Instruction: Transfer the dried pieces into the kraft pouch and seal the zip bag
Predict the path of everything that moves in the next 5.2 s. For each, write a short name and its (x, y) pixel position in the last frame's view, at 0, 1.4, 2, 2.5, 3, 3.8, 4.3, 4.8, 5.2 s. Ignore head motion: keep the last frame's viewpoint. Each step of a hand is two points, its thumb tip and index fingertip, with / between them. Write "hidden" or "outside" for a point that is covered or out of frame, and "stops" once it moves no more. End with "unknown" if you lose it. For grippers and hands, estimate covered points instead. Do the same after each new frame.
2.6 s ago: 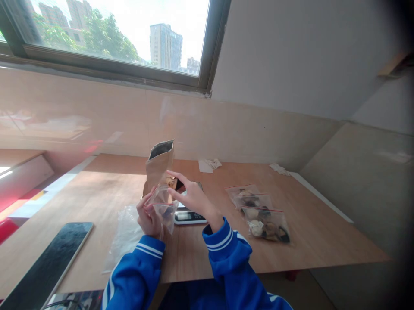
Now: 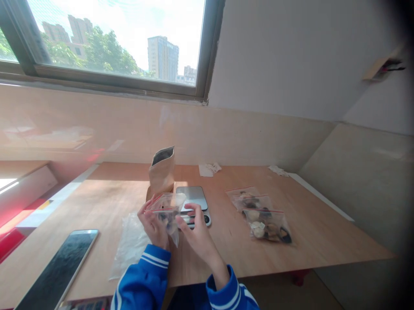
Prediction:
clear zip bag with red seal: (168, 213) (209, 223) (212, 228) (204, 229) (203, 225) (206, 229) stops
bunch of dark and tan dried pieces: (168, 217) (212, 230) (214, 237) (204, 234) (203, 228) (208, 234) stops
left hand: (148, 214)/(149, 203) (183, 214)/(185, 211) (182, 212)/(181, 214) (182, 214)/(180, 215) (182, 217)/(181, 213) (185, 219)/(184, 217) stops
right hand: (178, 218)/(186, 207) (236, 206)/(223, 209) (240, 207)/(227, 213) (230, 213)/(217, 222) (225, 216)/(214, 213) (231, 217)/(224, 218) (233, 219)/(225, 222) (233, 220)/(224, 222) (227, 221)/(224, 220)

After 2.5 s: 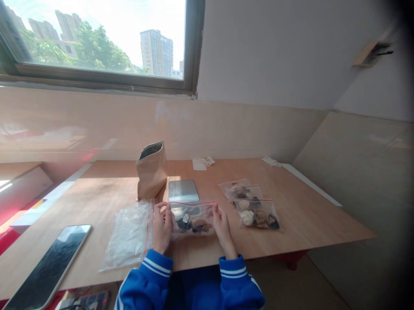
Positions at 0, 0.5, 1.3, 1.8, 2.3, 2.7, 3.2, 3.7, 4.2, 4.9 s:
left hand: (171, 207)/(169, 208) (171, 209)/(171, 206) (175, 211)/(175, 210) (174, 212)/(173, 212) (172, 212)/(172, 214) (174, 213)/(174, 212) (174, 213)/(173, 212) (176, 212)/(176, 211) (176, 213)/(176, 213) (179, 213)/(180, 213)
right hand: (217, 204)/(206, 213) (213, 206)/(203, 205) (218, 208)/(214, 209) (221, 210)/(214, 212) (221, 210)/(213, 213) (215, 212)/(213, 211) (214, 211)/(212, 208) (211, 212)/(209, 211) stops

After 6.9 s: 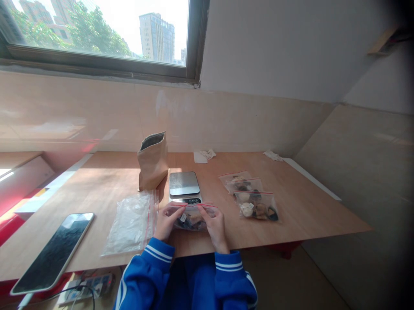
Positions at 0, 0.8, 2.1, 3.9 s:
clear zip bag with red seal: (191, 217) (190, 218) (187, 215) (218, 184)
bunch of dark and tan dried pieces: (190, 220) (190, 221) (187, 220) (216, 186)
left hand: (186, 208)/(186, 205) (188, 209)/(187, 209) (185, 206)/(185, 209) (153, 183)/(141, 173)
right hand: (200, 207)/(199, 206) (195, 209)/(195, 208) (191, 206)/(188, 208) (215, 186)/(219, 179)

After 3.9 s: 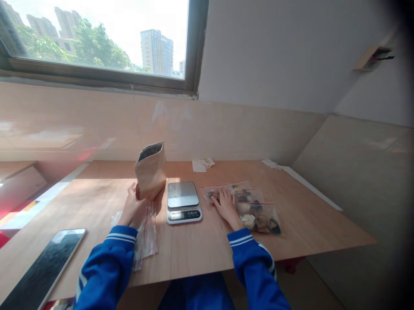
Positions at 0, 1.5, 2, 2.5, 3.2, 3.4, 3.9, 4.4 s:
kraft paper pouch: (151, 174) (163, 198) (162, 198) (162, 198) (161, 180) (156, 176) stops
small handful of dark dried pieces: hidden hidden hidden hidden (195, 191) (191, 192) (182, 196) (182, 193)
left hand: (150, 195)/(139, 184) (143, 198)/(144, 189) (144, 198)/(145, 189) (145, 199)/(146, 189) (144, 200)/(145, 191) stops

